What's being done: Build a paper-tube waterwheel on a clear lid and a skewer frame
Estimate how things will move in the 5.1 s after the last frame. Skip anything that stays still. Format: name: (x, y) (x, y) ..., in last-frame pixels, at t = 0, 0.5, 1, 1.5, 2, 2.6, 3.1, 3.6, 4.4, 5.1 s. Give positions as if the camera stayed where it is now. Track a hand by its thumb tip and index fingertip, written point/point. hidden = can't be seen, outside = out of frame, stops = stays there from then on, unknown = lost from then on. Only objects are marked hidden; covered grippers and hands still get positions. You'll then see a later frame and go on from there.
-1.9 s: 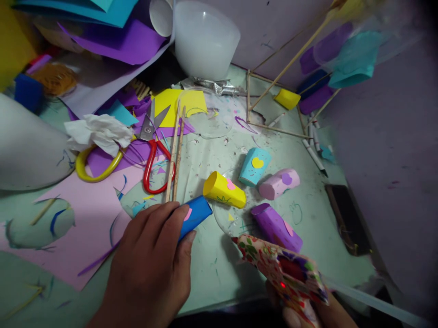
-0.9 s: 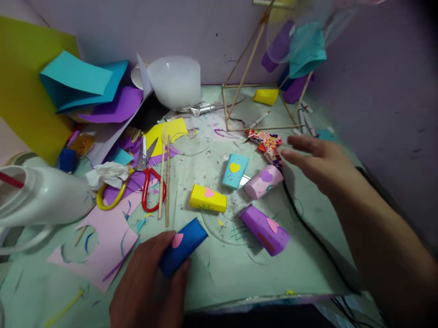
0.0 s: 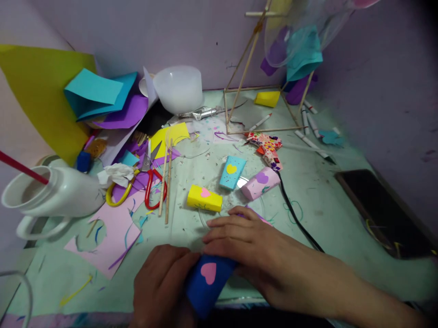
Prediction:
dark blue paper tube with pink heart: (209, 280) (209, 241) (219, 237) (219, 237) (221, 236) (223, 229) (215, 234) stops
purple paper tube with pink heart: (252, 213) (252, 213) (252, 213) (252, 213) (252, 213) (252, 222) (256, 225) stops
left hand: (183, 275)/(197, 257) (189, 244)/(195, 240) (201, 246)/(196, 260) (196, 246)/(201, 253) (220, 252)/(208, 223) (218, 238)/(217, 220) (196, 245)/(197, 223) (197, 248)/(205, 237) (182, 242)/(195, 228) (207, 179)/(208, 182)
right hand: (242, 266)/(204, 260) (306, 225)/(305, 220) (293, 230)/(290, 228) (285, 236)/(278, 234) (290, 224)/(279, 215) (245, 222)/(236, 213) (249, 226)/(238, 215) (228, 233)/(219, 229) unknown

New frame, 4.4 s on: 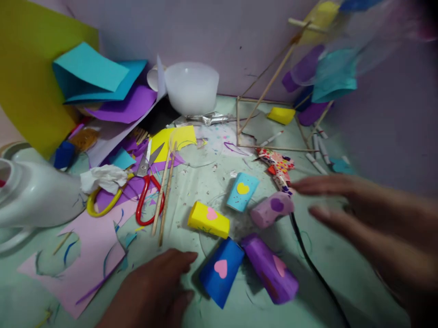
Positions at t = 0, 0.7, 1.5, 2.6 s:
floral hot glue gun: (277, 165) (277, 165) (277, 165) (286, 161)
light blue paper tube with yellow heart: (242, 192) (242, 193) (234, 197) (229, 181)
clear plastic base lid: (239, 230) (238, 229) (236, 229) (228, 224)
left hand: (179, 276)/(196, 256) (214, 196)/(213, 198) (216, 195)/(215, 197) (229, 175)/(217, 177)

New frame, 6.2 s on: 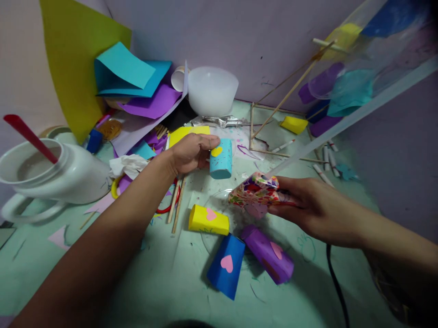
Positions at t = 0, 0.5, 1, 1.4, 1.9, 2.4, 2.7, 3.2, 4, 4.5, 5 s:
floral hot glue gun: hidden (256, 191) (251, 186) (248, 182) (249, 180) (256, 180) (305, 172) (294, 183) stops
light blue paper tube with yellow heart: (220, 159) (221, 157) (216, 151) (216, 151) (216, 150) (214, 151) (220, 161) (234, 189) (229, 195) (232, 195) (224, 192)
pink paper tube with purple heart: (256, 210) (256, 210) (256, 210) (256, 210) (256, 210) (256, 210) (256, 210) (256, 210) (263, 202) (263, 200) (264, 199)
left hand: (219, 144)/(221, 148) (221, 142)/(220, 147) (215, 135)/(219, 141) (215, 135)/(222, 141) (213, 136)/(221, 140) (214, 136)/(215, 141) (220, 149)/(220, 149) (231, 174)/(227, 180) (224, 162)/(214, 178) (234, 183)/(222, 179) (215, 175)/(208, 175)

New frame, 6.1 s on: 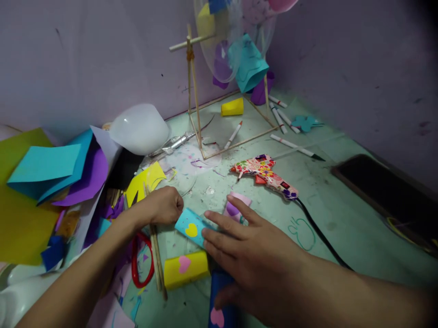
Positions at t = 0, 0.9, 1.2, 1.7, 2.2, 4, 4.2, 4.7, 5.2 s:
purple paper tube with pink heart: (258, 278) (258, 278) (258, 278) (256, 276) (258, 278) (255, 267) (255, 259) (257, 256) (258, 254)
left hand: (181, 217)/(175, 223) (160, 223)/(159, 224) outside outside/(223, 315) outside/(222, 311) outside outside/(211, 316) (203, 318)/(201, 295) (201, 314)/(204, 295)
right hand: (207, 305)/(205, 252) (294, 263)/(267, 243) outside/(261, 295) (269, 315)/(239, 282) (267, 307)/(243, 280) (283, 266)/(261, 248) (274, 244)/(259, 243) (262, 247)/(251, 245) (256, 243)/(259, 246)

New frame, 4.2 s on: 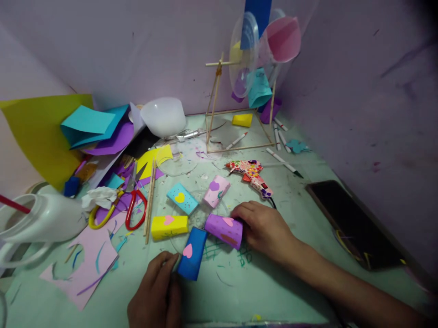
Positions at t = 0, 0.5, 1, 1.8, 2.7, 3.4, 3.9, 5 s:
dark blue paper tube with pink heart: (192, 253) (194, 254) (194, 254) (194, 255) (192, 250) (182, 247) (184, 243) (184, 243)
light blue paper tube with yellow heart: (182, 199) (182, 199) (183, 201) (185, 201) (183, 198) (189, 193) stops
yellow paper tube with pink heart: (170, 226) (170, 227) (171, 227) (172, 227) (171, 225) (171, 212) stops
purple paper tube with pink heart: (224, 230) (226, 228) (227, 227) (227, 227) (227, 225) (221, 242) (220, 240) (223, 235)
pink paper tube with purple heart: (216, 191) (215, 190) (214, 191) (221, 193) (218, 190) (223, 197) stops
left hand: (172, 278)/(178, 258) (173, 257)/(176, 243) (171, 256)/(177, 245) (172, 257)/(179, 247) (171, 252)/(174, 249) (157, 245)/(165, 241) (160, 246)/(167, 242) unknown
right hand: (242, 225)/(231, 222) (232, 224)/(224, 221) (228, 219)/(229, 221) (212, 199)/(207, 179) (244, 214)/(236, 208) (260, 193)/(249, 185) (218, 258)/(206, 248) (178, 138)/(179, 139)

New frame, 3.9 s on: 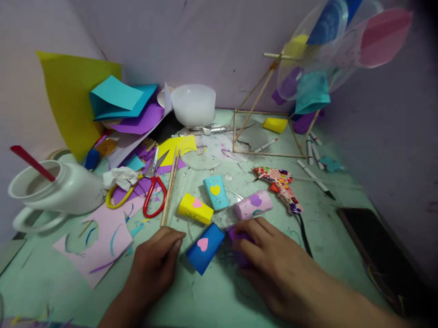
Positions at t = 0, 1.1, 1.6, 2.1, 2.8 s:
clear round plastic lid: (199, 153) (199, 153) (200, 156) (212, 164) (239, 233)
right hand: (245, 267)/(232, 254) (209, 130)/(208, 130) (202, 149)/(212, 142) (233, 138)/(243, 146) (297, 211)/(279, 189)

